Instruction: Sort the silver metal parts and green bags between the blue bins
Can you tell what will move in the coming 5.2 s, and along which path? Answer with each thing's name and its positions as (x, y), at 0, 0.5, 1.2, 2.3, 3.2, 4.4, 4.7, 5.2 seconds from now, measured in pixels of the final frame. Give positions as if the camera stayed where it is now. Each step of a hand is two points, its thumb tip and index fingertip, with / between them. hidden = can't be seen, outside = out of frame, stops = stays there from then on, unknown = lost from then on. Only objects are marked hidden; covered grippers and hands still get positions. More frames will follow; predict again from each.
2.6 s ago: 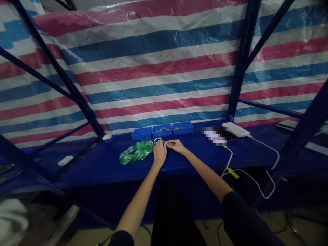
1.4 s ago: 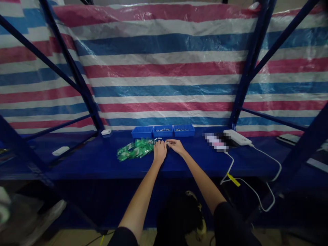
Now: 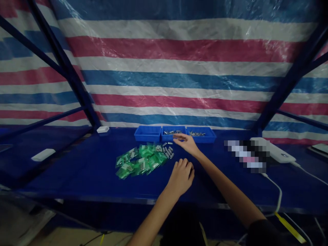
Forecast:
small silver metal part: hidden hidden hidden (176, 153) (184, 144) hidden hidden hidden
left hand: (192, 170)/(193, 170) (198, 177)/(193, 183) (193, 164)/(189, 173) (172, 153)/(176, 159) (194, 166)/(193, 170) (180, 135)/(181, 137) (175, 134)/(177, 136) (172, 133)/(171, 135)
right hand: (174, 139)/(173, 134) (171, 156)/(168, 149) (177, 152)/(178, 151) (178, 156)/(177, 154) (183, 139)/(183, 141) (174, 150)/(172, 143) (174, 151)/(173, 148) (176, 136)/(177, 132)

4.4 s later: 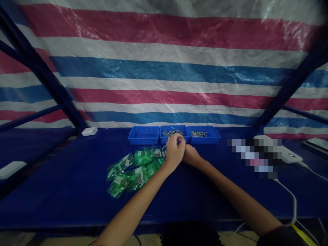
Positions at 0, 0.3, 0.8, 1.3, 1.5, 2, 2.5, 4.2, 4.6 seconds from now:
small silver metal part: hidden hidden (176, 139) (177, 139) (177, 140) (177, 144) (185, 137) hidden hidden
left hand: (182, 139)/(184, 141) (177, 138)/(179, 140) (174, 137)/(172, 140) (174, 137)/(177, 144) (175, 140)/(178, 147) (174, 144)/(179, 150) (188, 148)/(193, 155) (180, 145)/(181, 146) (176, 143)/(179, 143)
right hand: (175, 154)/(172, 146) (175, 155)/(174, 152) (179, 141)/(178, 135) (179, 141)/(179, 136) (179, 140)/(177, 139) (178, 145)/(176, 141) (185, 137)/(187, 138) (183, 140)/(182, 138) (182, 143)/(181, 137)

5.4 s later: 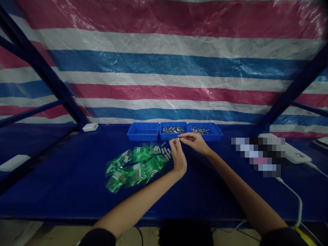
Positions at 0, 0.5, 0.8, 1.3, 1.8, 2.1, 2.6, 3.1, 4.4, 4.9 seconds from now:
left hand: (175, 140)/(179, 143) (214, 183)/(213, 175) (213, 183)/(215, 176) (202, 163)/(205, 161) (194, 151)/(196, 152) (185, 145)/(188, 146) (176, 140)/(179, 143) (183, 139)/(190, 144) (206, 168)/(208, 165) unknown
right hand: (181, 140)/(178, 137) (181, 135)/(179, 128) (168, 153)/(162, 146) (168, 153)/(163, 146) unknown

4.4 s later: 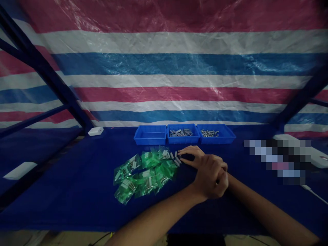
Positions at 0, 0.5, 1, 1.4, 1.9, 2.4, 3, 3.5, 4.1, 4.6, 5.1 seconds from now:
small silver metal part: hidden hidden (187, 142) (192, 143) (192, 143) (197, 137) hidden hidden hidden hidden hidden

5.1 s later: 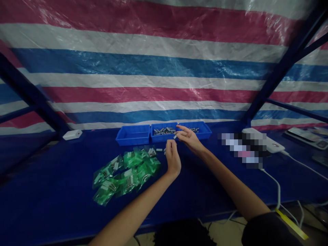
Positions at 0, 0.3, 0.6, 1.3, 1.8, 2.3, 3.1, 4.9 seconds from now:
left hand: (172, 141)/(176, 148) (176, 141)/(180, 146) (177, 140)/(179, 139) (205, 177)/(204, 176) (191, 154)/(193, 156) (184, 146)/(185, 150) (176, 143)/(177, 147) (190, 156)/(192, 155)
right hand: (177, 135)/(175, 126) (176, 137)/(172, 128) (177, 133)/(173, 130) (173, 139)/(170, 129) (170, 152)/(166, 150) (173, 151)/(171, 152) (174, 145)/(172, 145) (169, 152)/(167, 147)

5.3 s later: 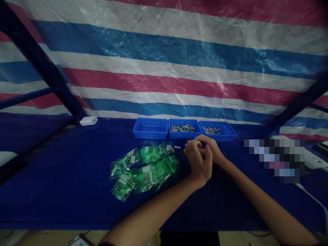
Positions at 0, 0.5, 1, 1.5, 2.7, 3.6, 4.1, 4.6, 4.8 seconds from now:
small silver metal part: (189, 147) (197, 142) (196, 141) (194, 140) hidden hidden hidden hidden hidden
small silver metal part: (177, 148) (177, 148) (177, 148) (177, 148) (177, 148) (188, 141) (194, 137) stops
left hand: (206, 146)/(204, 149) (191, 141)/(197, 145) (189, 141)/(195, 147) (191, 139)/(195, 145) (219, 160)/(218, 155) unknown

